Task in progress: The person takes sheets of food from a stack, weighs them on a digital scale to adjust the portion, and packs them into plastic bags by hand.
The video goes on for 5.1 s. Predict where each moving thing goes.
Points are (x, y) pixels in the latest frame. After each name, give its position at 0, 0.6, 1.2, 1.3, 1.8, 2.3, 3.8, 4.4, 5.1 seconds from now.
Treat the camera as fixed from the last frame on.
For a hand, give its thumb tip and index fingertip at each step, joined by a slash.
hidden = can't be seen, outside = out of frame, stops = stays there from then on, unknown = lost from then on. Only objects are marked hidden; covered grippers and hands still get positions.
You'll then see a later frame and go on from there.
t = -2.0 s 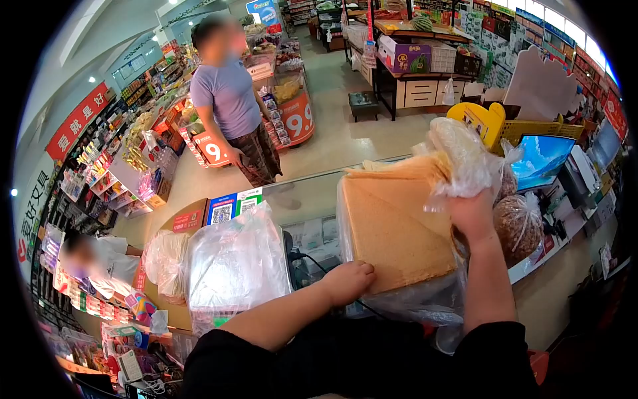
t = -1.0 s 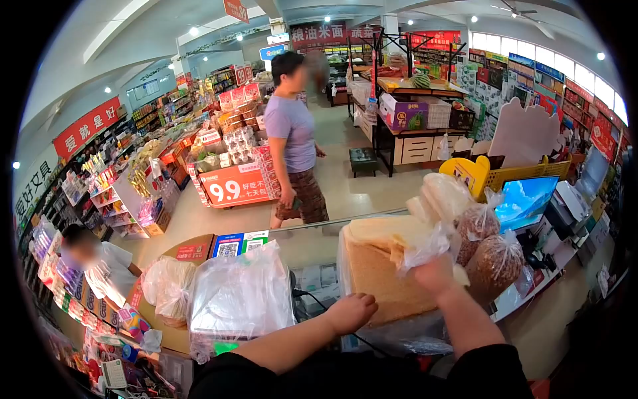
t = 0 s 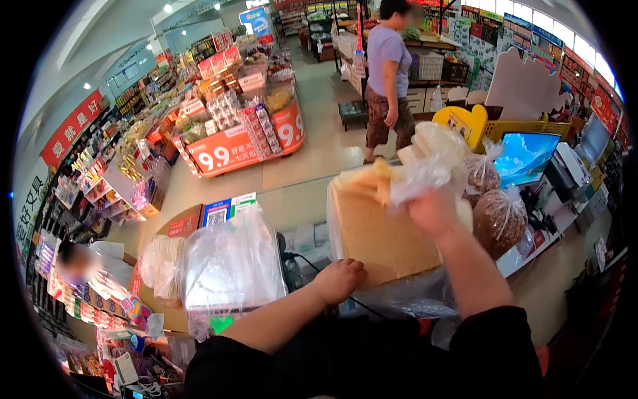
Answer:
thick bundle of pale yellow tofu sheets: (377, 182) (387, 214) (393, 175) (391, 192) (378, 277) (246, 264) (232, 268) stops
small crumpled clear plastic bag: (424, 182) (400, 258) (449, 170) (444, 186) (355, 308) (255, 259) (408, 250) (399, 252) (399, 245)
left hand: (355, 283)/(359, 278) (366, 267)/(365, 262) (357, 250)/(362, 248) (331, 226)/(350, 233) (321, 277)/(332, 263) (203, 309)/(206, 307) (338, 293)/(338, 286) (361, 280)/(359, 278) (359, 280)/(359, 278)
right hand: (401, 197)/(400, 191) (385, 267)/(387, 258) (421, 185)/(426, 173) (413, 210)/(421, 195) (343, 328)/(337, 317) (254, 276)/(247, 271) (397, 258)/(396, 243) (384, 277)/(383, 255) (386, 253)/(388, 242)

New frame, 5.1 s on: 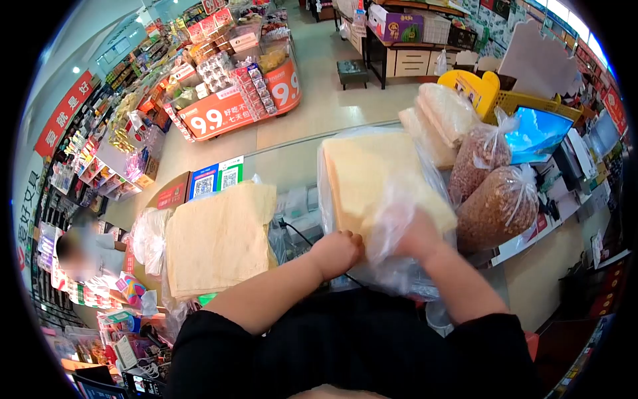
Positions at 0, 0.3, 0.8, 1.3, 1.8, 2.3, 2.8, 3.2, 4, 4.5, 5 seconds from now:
thin bunch of pale yellow tofu sheets: (384, 185) (379, 188) (393, 163) (378, 162) (384, 191) (395, 85) (184, 188) (210, 246) (218, 249) stops
small crumpled clear plastic bag: (397, 221) (388, 237) (418, 193) (424, 189) (387, 249) (473, 107) (183, 68) (262, 196) (399, 194) (378, 237) (369, 235)
left hand: (350, 257)/(351, 254) (360, 243)/(359, 237) (348, 254)/(348, 251) (358, 241)/(357, 237) (353, 248)/(350, 247) (250, 235)/(238, 222) (200, 270)/(200, 259) (162, 270)/(163, 266) (159, 289)/(149, 284) (179, 289)/(169, 279) (219, 290)/(211, 276)
right hand: (381, 229)/(384, 217) (367, 248)/(374, 233) (396, 205)/(400, 186) (397, 178)/(411, 172) (368, 251)/(372, 236) (457, 116)/(456, 98) (165, 84)/(174, 77) (248, 199)/(250, 196) (376, 197)/(379, 194) (373, 251)/(377, 242) (357, 255)/(357, 246)

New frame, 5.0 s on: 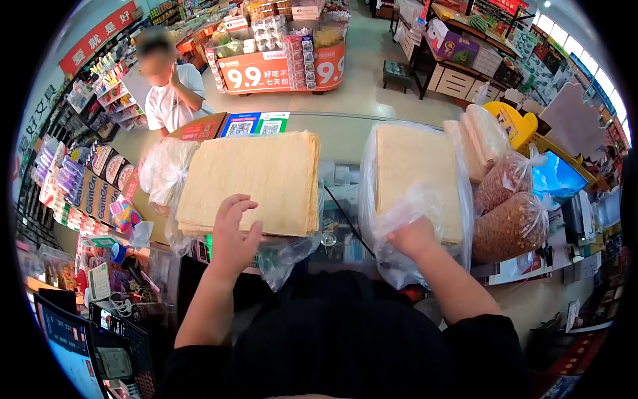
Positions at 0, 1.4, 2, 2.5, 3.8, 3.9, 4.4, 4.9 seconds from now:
single pale yellow tofu sheet: (417, 182) (276, 104) (258, 183) (246, 172) (246, 183) (246, 182) (245, 155) (248, 165)
small crumpled clear plastic bag: (409, 214) outside (311, 147) (380, 167) (344, 193) (344, 186) (353, 184) (293, 240)
left hand: (258, 225)/(254, 207) (220, 248)/(207, 224) (236, 232)/(225, 205) (236, 209)/(242, 199) (246, 231)/(247, 203) (243, 229)/(246, 206) (217, 191)/(221, 199) (229, 211)/(231, 193)
right hand: (393, 229)/(393, 222) (271, 14)/(269, 20) (302, 143)/(302, 146) (377, 138)/(359, 153) (323, 181)/(316, 179) (320, 176)/(313, 177) (322, 179)/(320, 177) (295, 235)/(288, 228)

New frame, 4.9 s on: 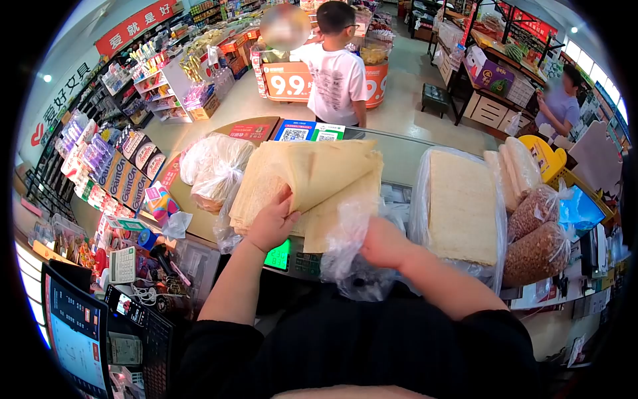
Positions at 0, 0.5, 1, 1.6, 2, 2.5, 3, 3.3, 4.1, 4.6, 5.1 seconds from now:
thick bundle of pale yellow tofu sheets: (299, 192) (299, 192) (299, 192) (293, 190) (299, 187) (318, 194) (373, 215) (385, 212) (415, 199) (469, 189) (482, 191)
single pale yellow tofu sheet: (319, 172) (318, 185) (308, 191) hidden hidden hidden hidden hidden hidden hidden hidden
small piece of tofu sheet: (337, 219) (459, 225) (462, 235) stops
clear plastic bag with handles: hidden hidden hidden hidden hidden (340, 179) (370, 204) (379, 199) (320, 158) (343, 195) (329, 195)
small crumpled clear plastic bag: (357, 249) (503, 237) (532, 225) (367, 182) (376, 181) (354, 212) (417, 242) (421, 238) (449, 248) (446, 231) (443, 215)
left hand: (298, 215)/(302, 197) (307, 234)/(322, 217) (255, 189)/(244, 166) (249, 186)/(246, 194) (248, 185)/(251, 187) (311, 199)/(323, 175) (338, 226)/(335, 203) (361, 247)/(366, 236) (281, 174)/(294, 171) (233, 198)/(239, 190) (213, 220)/(219, 217)
right hand: (360, 244)/(353, 238) (499, 233)/(495, 231) (525, 214)/(525, 206) (344, 188)/(356, 178) (352, 183)/(361, 176) (335, 214)/(330, 194) (401, 208)/(385, 201) (417, 204)/(388, 200) (443, 217)/(425, 202) (470, 210)/(450, 192) (476, 199)/(459, 187)

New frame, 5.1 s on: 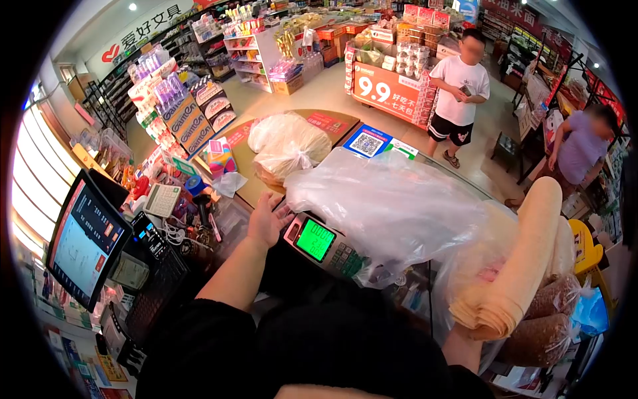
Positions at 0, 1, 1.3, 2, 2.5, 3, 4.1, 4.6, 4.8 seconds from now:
thick bundle of pale yellow tofu sheets: (518, 261) (456, 313) (393, 295) (373, 185) (359, 189) (359, 189) (359, 189) (373, 197) (383, 201)
clear plastic bag with handles: (384, 211) (392, 201) (420, 192) (331, 209) (351, 212) (342, 211) (358, 213) (386, 222) (394, 233)
small crumpled clear plastic bag: (477, 269) (406, 308) (351, 290) (395, 228) (415, 241) hidden (526, 272) stops
left hand: (270, 194)/(275, 193) (385, 139)/(403, 128) (379, 164)/(401, 148) (222, 240)/(236, 241) (281, 243)/(304, 225) (238, 242)/(256, 227) (250, 297)/(267, 300) (245, 234)/(256, 236) (373, 177)/(392, 156)
right hand: (510, 266)/(500, 248) (452, 311)/(428, 287) (428, 290)/(396, 263) (375, 210)/(372, 212) (356, 255)/(362, 224) (354, 243)/(353, 235) (424, 278)/(451, 254) (445, 300)/(448, 299) (439, 336)/(436, 333)

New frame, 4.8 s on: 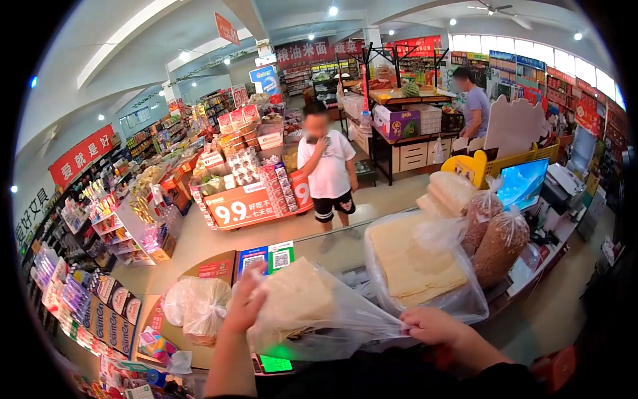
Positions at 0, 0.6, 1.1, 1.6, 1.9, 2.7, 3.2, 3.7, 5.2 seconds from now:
clear plastic bag with handles: (311, 311) (292, 308) (270, 316) (279, 317) (277, 313) (273, 298) (277, 310) (272, 307) (270, 306)
left hand: (265, 290)/(265, 269) (343, 359)/(342, 353) (307, 378)/(299, 371) (264, 329)/(268, 329) (245, 320)/(243, 321) (280, 333)/(277, 331) (253, 315)/(259, 326) (279, 319)/(275, 320) (272, 325)/(276, 318)
right hand: (409, 333)/(405, 334) (312, 365)/(293, 347) (304, 333)/(304, 343) (310, 320)/(310, 318) (308, 291)/(303, 286) (302, 326)/(286, 317) (327, 285)/(333, 310) (296, 363)/(292, 356) (280, 321)/(282, 317)

